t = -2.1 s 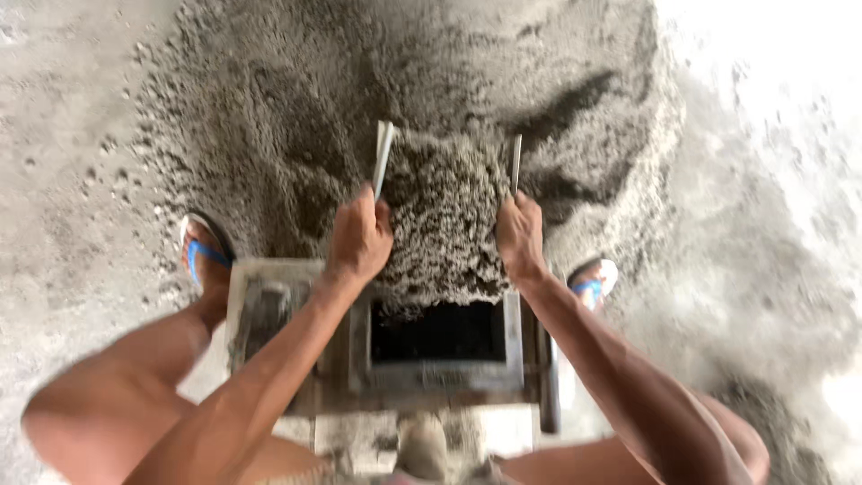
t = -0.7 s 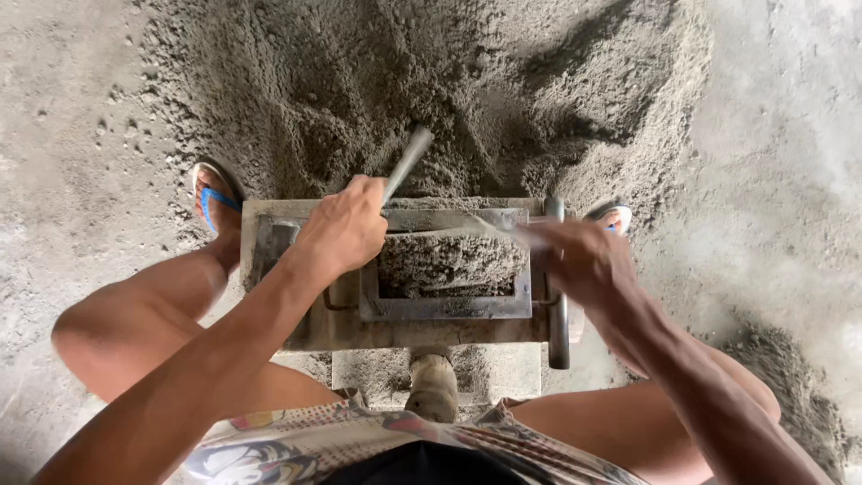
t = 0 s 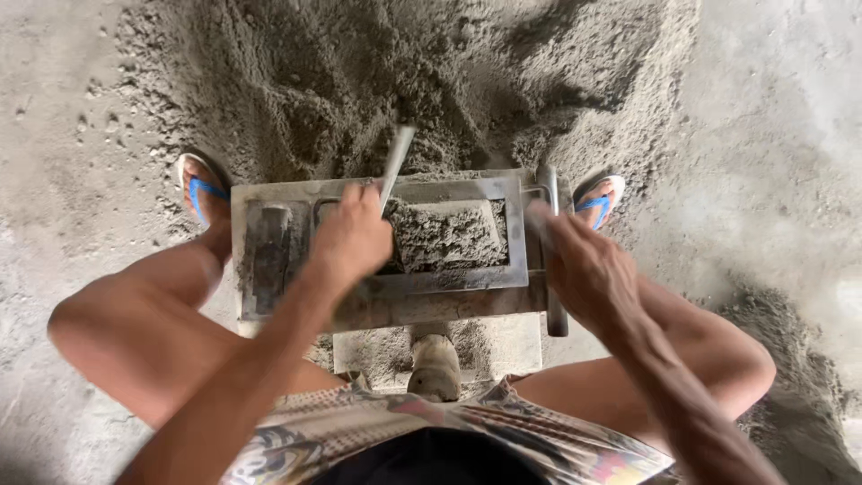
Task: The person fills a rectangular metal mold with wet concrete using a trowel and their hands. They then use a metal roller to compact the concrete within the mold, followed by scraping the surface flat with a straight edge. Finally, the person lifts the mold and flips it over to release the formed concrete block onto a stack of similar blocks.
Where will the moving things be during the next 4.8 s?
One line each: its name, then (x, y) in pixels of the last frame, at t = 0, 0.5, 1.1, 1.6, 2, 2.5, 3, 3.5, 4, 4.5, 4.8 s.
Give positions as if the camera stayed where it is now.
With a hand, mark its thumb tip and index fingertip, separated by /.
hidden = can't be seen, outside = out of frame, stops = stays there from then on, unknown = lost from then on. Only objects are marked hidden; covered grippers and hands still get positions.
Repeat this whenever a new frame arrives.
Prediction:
flat metal scoop plate: (395, 168) (345, 147) (406, 83) (415, 107) stops
flat metal scoop plate: (544, 236) (597, 203) (503, 80) (495, 98) stops
wooden press block with handle: hidden hidden hidden hidden hidden (210, 430) (175, 406) (283, 203) (484, 203) (464, 214) (464, 221)
metal pipe roller: (552, 253) (552, 253) (552, 253) (552, 253) (552, 253) (552, 253) (552, 253) (552, 253) (558, 236) (632, 195) (572, 228)
left hand: (391, 230)/(385, 207) (328, 214)/(348, 173) (394, 103)/(385, 95) (324, 189)/(315, 192) (279, 195)/(284, 206) (172, 374)/(151, 366) (208, 389)/(183, 387) (361, 218)/(332, 170) (517, 241)/(494, 198) (499, 247)/(479, 208) (495, 249)/(469, 184)
right hand: (544, 257)/(526, 219) (598, 255)/(594, 264) (508, 102)/(516, 96) (560, 186)/(566, 181) (566, 174)/(555, 188) (114, 315)/(104, 309) (138, 354)/(152, 358) (525, 176)/(521, 161) (538, 231)/(563, 229) (634, 171)/(614, 183) (550, 204)/(541, 213)

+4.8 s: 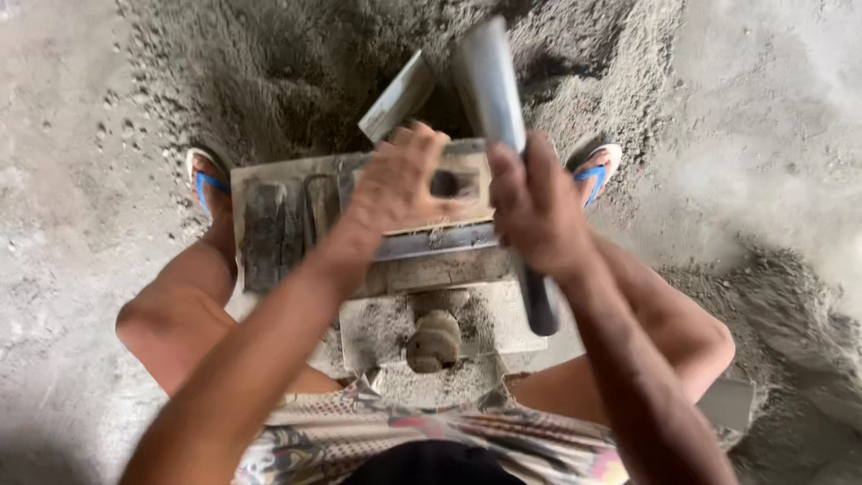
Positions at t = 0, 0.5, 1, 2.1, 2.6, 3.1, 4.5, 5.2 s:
wooden press block with handle: (424, 189) (405, 202) (413, 198) (413, 204) (408, 212) (417, 192) (266, 356) (266, 356)
metal pipe roller: (513, 175) (450, 221) (458, 251) (449, 259) (488, 273) (513, 204) (523, 205) (523, 205)
left hand: (464, 218)/(436, 159) (389, 247)/(376, 177) (389, 246)/(377, 178) (385, 251)/(372, 183) (399, 250)/(377, 181) (446, 225)/(432, 180) (155, 244)/(129, 231) (334, 156)/(348, 125)
right hand: (498, 159)/(496, 173) (446, 213)/(436, 215) (440, 207)/(439, 236) (437, 223)/(433, 261) (482, 212)/(467, 256) (530, 226)/(537, 241) (56, 289)/(62, 248) (363, 185)/(374, 141)

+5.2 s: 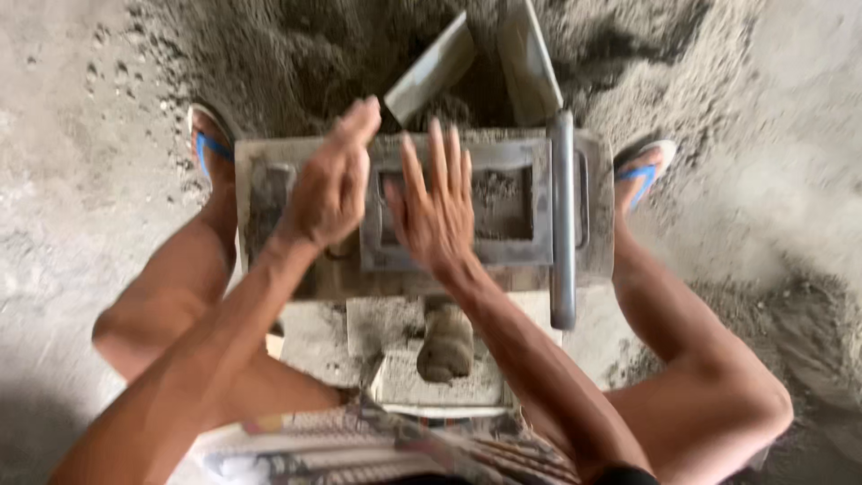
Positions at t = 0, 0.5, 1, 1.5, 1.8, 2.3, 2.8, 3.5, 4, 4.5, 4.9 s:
rectangular steel scraper trowel: hidden hidden (735, 456) (644, 461) (680, 480) outside (518, 261) (402, 257) (564, 214) (516, 184) (494, 210)
left hand: (375, 171)/(392, 132) (838, 341)/(830, 320) outside/(835, 444) outside outside outside (424, 208)/(430, 176) (352, 200)/(364, 159) (420, 210)/(420, 170) (407, 206)/(407, 164) (365, 218)/(371, 173)
right hand: (402, 200)/(421, 152) (789, 341)/(795, 329) outside (632, 453)/(614, 444) (660, 480)/outside outside (526, 294)/(556, 281) (415, 262)/(455, 204) (559, 231)/(615, 181) (544, 198)/(559, 173) (483, 223)/(518, 218)

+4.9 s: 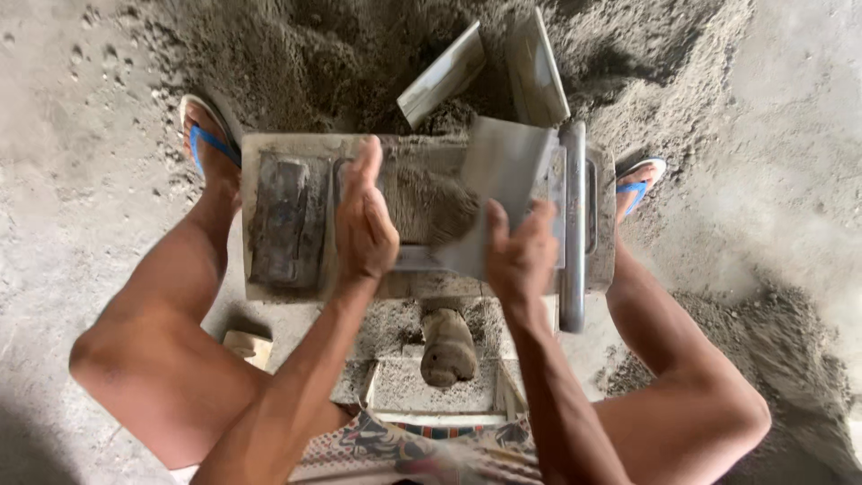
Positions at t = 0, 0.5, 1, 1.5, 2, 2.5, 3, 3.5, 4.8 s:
rectangular steel scraper trowel: (498, 198) (421, 220) (617, 193) (531, 155) (597, 206) (404, 238) (609, 227) outside hidden
left hand: (371, 198)/(378, 153) (368, 191)/(375, 146) (418, 191)/(426, 148) (412, 191)/(422, 147) (354, 202)/(360, 151) (345, 210)/(357, 155) (443, 197)/(464, 155) (815, 357)/(852, 338) (597, 107)/(604, 104)
right hand: (485, 211)/(518, 209) (433, 231)/(472, 197) (595, 209)/(632, 182) (552, 178)/(565, 157) (584, 217)/(614, 206) (420, 244)/(446, 220) (608, 234)/(642, 209) outside (628, 134)/(627, 129)

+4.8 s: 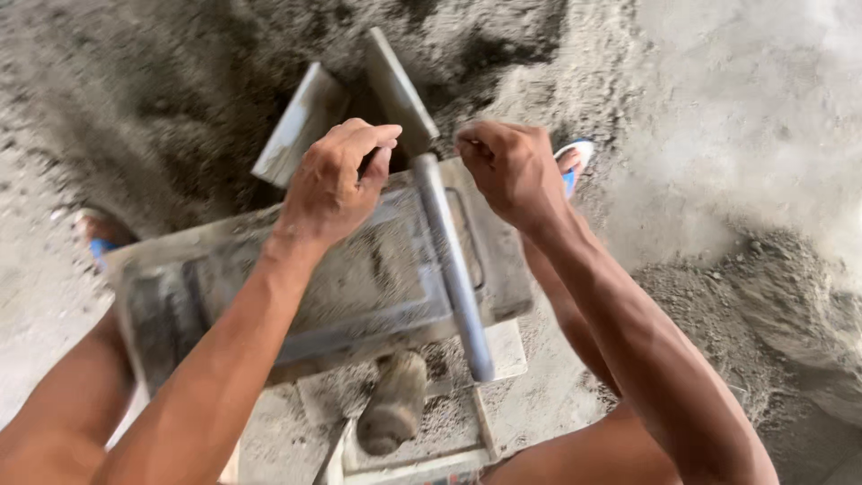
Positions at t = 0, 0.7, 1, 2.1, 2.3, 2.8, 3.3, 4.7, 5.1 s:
metal pipe roller: (453, 267) (453, 267) (453, 267) (467, 308) (442, 301) (341, 349) (338, 320) (356, 354) (378, 352)
dark metal press lid with handle: (164, 323) (172, 314) (189, 312) (346, 269) (337, 261) (323, 281) (317, 279) (328, 272) (332, 280)
left hand: (390, 153)/(403, 146) (175, 314)/(136, 334) (182, 327)/(141, 313) (379, 301)/(354, 241) (380, 300)/(350, 246) (309, 340)/(269, 257) (314, 341)/(275, 258) stops
right hand: (459, 161)/(460, 154) (301, 340)/(288, 307) (480, 296)/(488, 284) (494, 300)/(500, 272) (413, 295)/(440, 253) (281, 317)/(305, 333) (285, 330)/(316, 327) (326, 330)/(339, 352) (348, 321)/(353, 348)

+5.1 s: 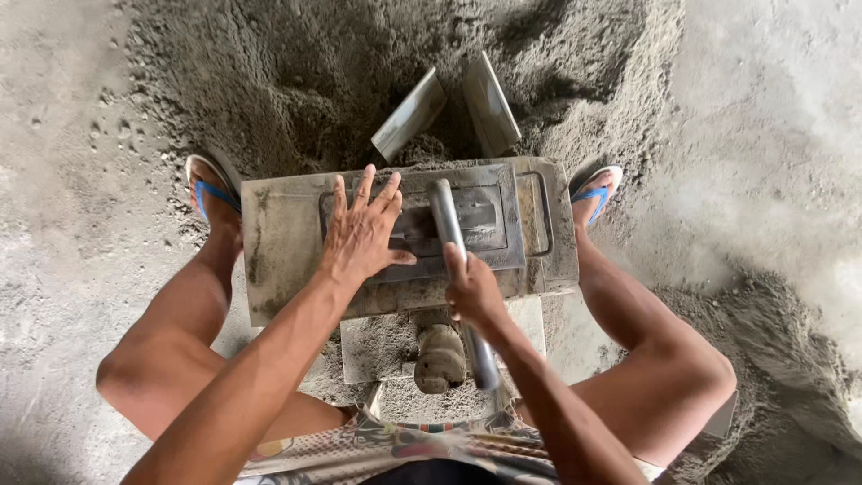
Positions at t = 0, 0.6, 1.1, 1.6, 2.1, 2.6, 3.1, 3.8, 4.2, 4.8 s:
rectangular metal mold with handles: (435, 224) (432, 228) (431, 215) (451, 276) (436, 238) (471, 370) (450, 346) (445, 323) stops
metal pipe roller: (465, 283) (566, 231) (552, 223) stops
dark metal press lid with handle: (435, 222) (433, 226) (432, 215) (451, 277) (438, 241) (472, 389) (462, 427) (479, 381) (483, 386) (297, 229)
left hand: (420, 267)/(397, 198) (333, 188)/(331, 216) (324, 186)/(328, 211) (340, 251)/(337, 269) (376, 152)/(358, 174) (356, 337)/(361, 366) (379, 325)/(378, 334) (489, 419)/(475, 370) (491, 414)/(481, 368) (321, 241)/(285, 235)
right hand: (456, 247)/(449, 274) (576, 212)/(572, 219) (557, 247)/(577, 251) (518, 187)/(515, 187) (545, 243)/(531, 254) (582, 325)/(562, 342) (531, 325)/(528, 332) (541, 408)/(543, 372) (539, 411)/(547, 371) (310, 211)/(289, 176)

